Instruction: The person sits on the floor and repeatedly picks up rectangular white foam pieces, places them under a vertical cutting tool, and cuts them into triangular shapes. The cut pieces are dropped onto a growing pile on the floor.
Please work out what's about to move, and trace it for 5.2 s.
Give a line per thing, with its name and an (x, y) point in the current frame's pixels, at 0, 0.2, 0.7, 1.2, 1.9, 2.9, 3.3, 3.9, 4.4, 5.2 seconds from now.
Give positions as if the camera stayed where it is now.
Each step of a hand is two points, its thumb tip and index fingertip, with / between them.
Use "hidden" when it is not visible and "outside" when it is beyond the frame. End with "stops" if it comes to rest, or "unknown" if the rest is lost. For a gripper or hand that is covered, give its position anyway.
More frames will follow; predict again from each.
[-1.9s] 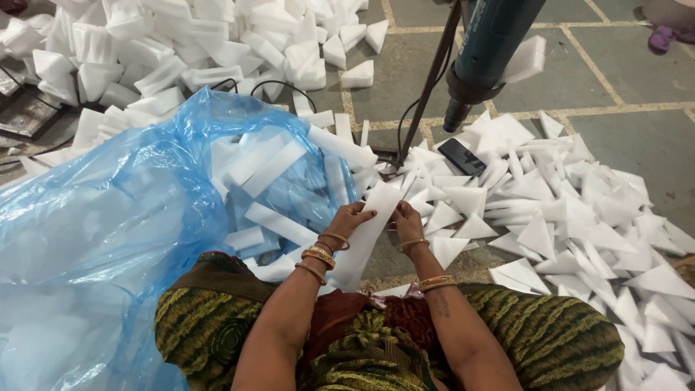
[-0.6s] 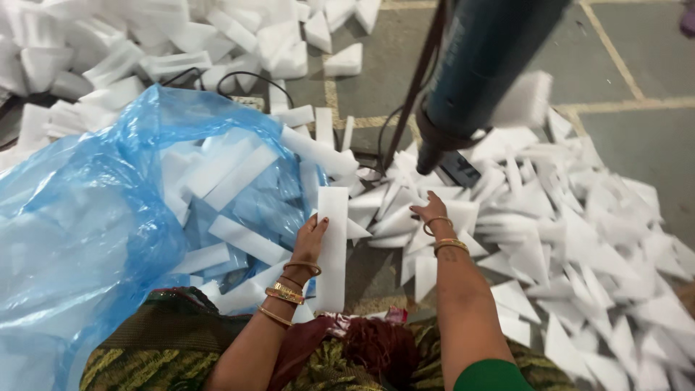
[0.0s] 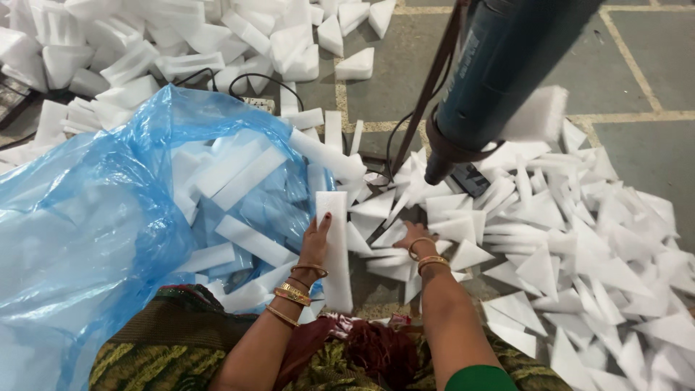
white foam strip: (333, 250) (341, 254) (345, 244) (367, 255) (349, 265) (392, 243) (399, 229) (350, 274) (345, 273) (349, 257)
white foam triangle: hidden (417, 273) (384, 236) (375, 237) (380, 245) (415, 226) (429, 210) (377, 250) stops
left hand: (328, 217)/(330, 210) (338, 217)/(338, 214) (324, 212)/(327, 201) (351, 212)/(359, 207) (354, 223)/(360, 207) (393, 198)/(411, 202) (404, 184)/(419, 172) (354, 234)/(357, 209) stops
right hand: (393, 248)/(405, 221) (391, 267)/(404, 250) (387, 240)/(391, 236) (375, 256)/(381, 230) (394, 253)/(395, 228) (423, 236)/(425, 211) (445, 214)/(443, 190) (387, 250)/(386, 227) (383, 248)/(384, 224) (379, 249)/(386, 215)

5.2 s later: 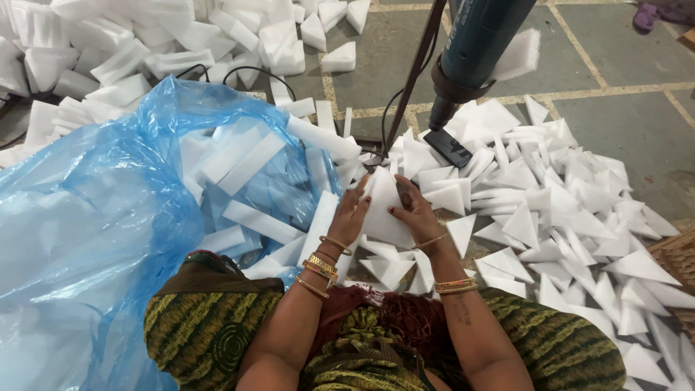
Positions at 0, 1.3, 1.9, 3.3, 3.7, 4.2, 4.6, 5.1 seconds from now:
white foam strip: (364, 223) (328, 197) (319, 198) (379, 223) (397, 198) (404, 211) (385, 233) (382, 232)
white foam triangle: (386, 215) (357, 213) (340, 217) (395, 252) (419, 228) (427, 235) (406, 254) (401, 258)
white foam triangle: hidden (380, 274) (396, 236) (404, 205) (424, 178) (433, 184) (414, 206) (410, 213)
left hand: (365, 202)/(366, 179) (316, 182)/(322, 171) (318, 184)/(311, 167) (379, 208)/(383, 185) (402, 172)/(411, 161) (408, 188)/(408, 163) (391, 214)/(388, 187) (397, 223)/(392, 189)
right hand: (391, 212)/(395, 181) (380, 263)/(373, 247) (402, 228)/(398, 223) (415, 207)/(412, 190) (438, 186)/(433, 169) (446, 186)/(441, 164) (420, 206)/(416, 182) (416, 206)/(412, 183)

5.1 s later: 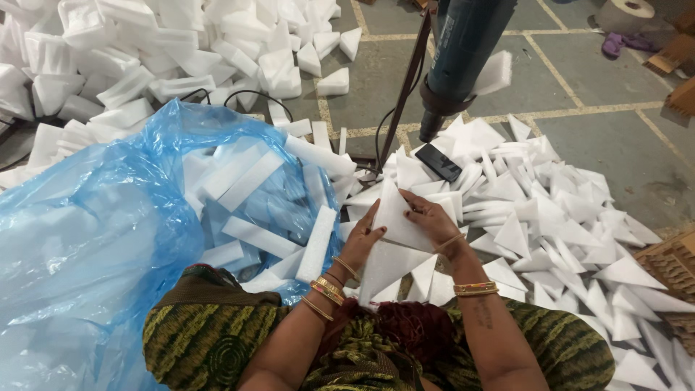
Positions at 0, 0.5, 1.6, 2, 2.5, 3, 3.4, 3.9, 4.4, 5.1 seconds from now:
white foam strip: (372, 239) (377, 246) (401, 229) (403, 237) (414, 224) (412, 179) (405, 226) (401, 244) (405, 247) (377, 220)
white foam triangle: (391, 264) hidden (382, 243) (380, 249) (392, 230) (393, 175) (387, 231) (385, 248) (390, 253) (367, 219)
white foam triangle: (399, 220) (370, 203) (393, 218) (393, 226) (406, 208) (410, 159) hidden hidden hidden hidden
left hand: (386, 230)/(381, 198) (384, 232)/(400, 225) (386, 236)/(382, 200) (387, 243)/(384, 207) (396, 217)/(394, 185) (399, 160)/(397, 128) (393, 217)/(390, 184) (391, 241)/(389, 203) (396, 251)/(400, 211) (348, 198)/(351, 188)
right hand: (403, 213)/(399, 192) (423, 206)/(409, 188) (410, 207)/(402, 201) (407, 208)/(397, 202) (422, 185)/(408, 181) (421, 137)/(411, 137) (409, 187)/(398, 173) (407, 205)/(396, 189) (423, 197)/(404, 180) (374, 240)/(379, 202)

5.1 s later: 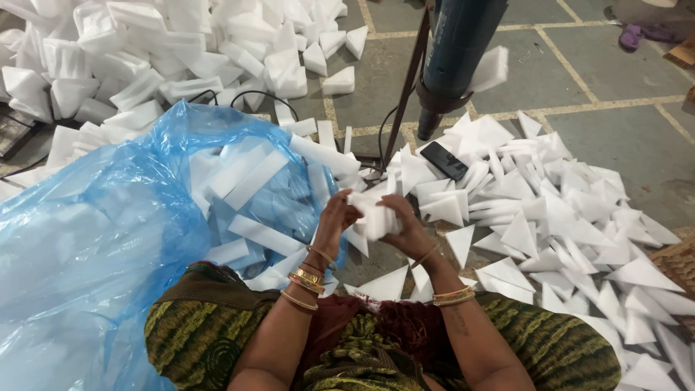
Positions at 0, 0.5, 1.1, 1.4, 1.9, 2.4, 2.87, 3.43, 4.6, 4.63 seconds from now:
white foam strip: (377, 220) (387, 226) (398, 236) (405, 228) (414, 163) (394, 219) (390, 245) (388, 242) (312, 126) (298, 80)
white foam triangle: (366, 219) (365, 225) (380, 238) (384, 229) (396, 160) (381, 218) (376, 244) (375, 240) (307, 129) (292, 84)
white foam triangle: hidden (382, 204) (394, 216) (401, 208) (411, 143) hidden hidden hidden hidden hidden
left hand: (347, 198)/(352, 188) (362, 219)/(355, 185) (384, 237)/(379, 197) (390, 226)/(389, 189) (405, 148)/(406, 115) (385, 216)/(383, 180) (387, 236)/(381, 197) (380, 224)/(378, 199) (288, 134)/(279, 130) (280, 121)/(262, 112)
right hand: (374, 241)/(378, 203) (416, 193)/(403, 181) (406, 211)/(398, 194) (425, 200)/(404, 187) (453, 129)/(425, 120) (409, 193)/(397, 178) (400, 215)/(394, 191) (401, 210)/(391, 190) (400, 232)/(399, 232) (401, 232)/(400, 231)

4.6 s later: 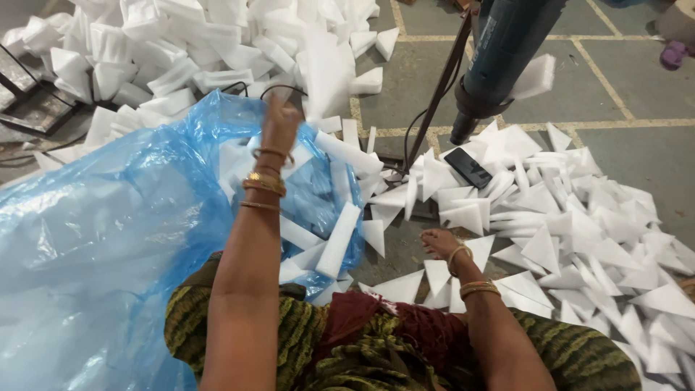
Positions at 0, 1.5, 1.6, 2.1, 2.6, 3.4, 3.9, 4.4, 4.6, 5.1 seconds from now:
white foam strip: (339, 239) (379, 222) (393, 222) (414, 230) (385, 251) (423, 255) hidden hidden hidden hidden
bunch of white foam triangles: hidden hidden hidden hidden hidden hidden (577, 232) (598, 211) (587, 207) (547, 230)
left hand: (309, 115)/(292, 105) (360, 239)/(355, 219) (374, 237)/(370, 217) (396, 240)/(398, 220) (369, 254)/(371, 234) (411, 267)/(409, 251) (446, 274)/(448, 254) (365, 282)/(368, 270) (360, 289)/(363, 276) (359, 269)/(357, 260)
right hand: (419, 234)/(418, 234) outside outside (546, 388)/outside outside (520, 294)/(516, 290) (569, 236)/(582, 234) (592, 218)/(603, 213) (588, 206)/(589, 217) (557, 229)/(556, 213)

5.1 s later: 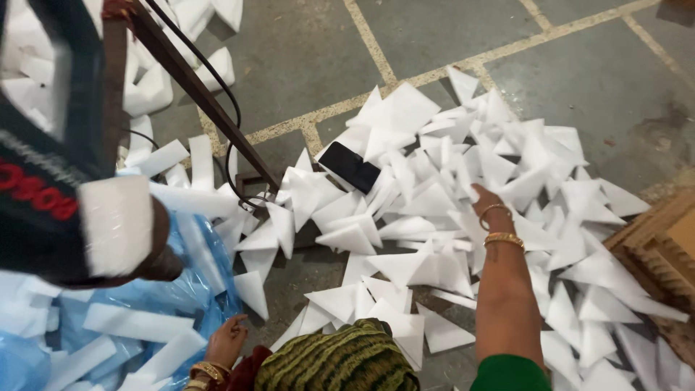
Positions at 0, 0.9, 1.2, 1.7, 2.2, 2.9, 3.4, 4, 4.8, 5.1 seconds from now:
white foam strip: hidden hidden (172, 353) (172, 353) (172, 353) (208, 277) (212, 280) (231, 275) (245, 276) (258, 288)
bunch of white foam triangles: (467, 201) (376, 284) (378, 269) (357, 259) (279, 276) (205, 339) stops
white foam triangle: hidden hidden hidden hidden hidden hidden hidden hidden (275, 272) (249, 308)
left hand: (249, 328)/(248, 313) (201, 329)/(197, 320) (148, 333)/(132, 330) (194, 324)/(167, 316) (213, 310)/(191, 300) (128, 322)/(134, 287) (137, 300)/(149, 281) (158, 282)/(160, 268) (185, 279)/(195, 265) (207, 301)/(213, 274)
right hand: (473, 204)/(471, 182) (403, 296)/(401, 271) (452, 241)/(464, 217) (389, 276)/(392, 247) (319, 284)/(322, 254) (228, 310)/(233, 303) (293, 314)/(280, 301) (234, 251)/(233, 243) (288, 293)/(273, 285) (275, 316)/(263, 307)

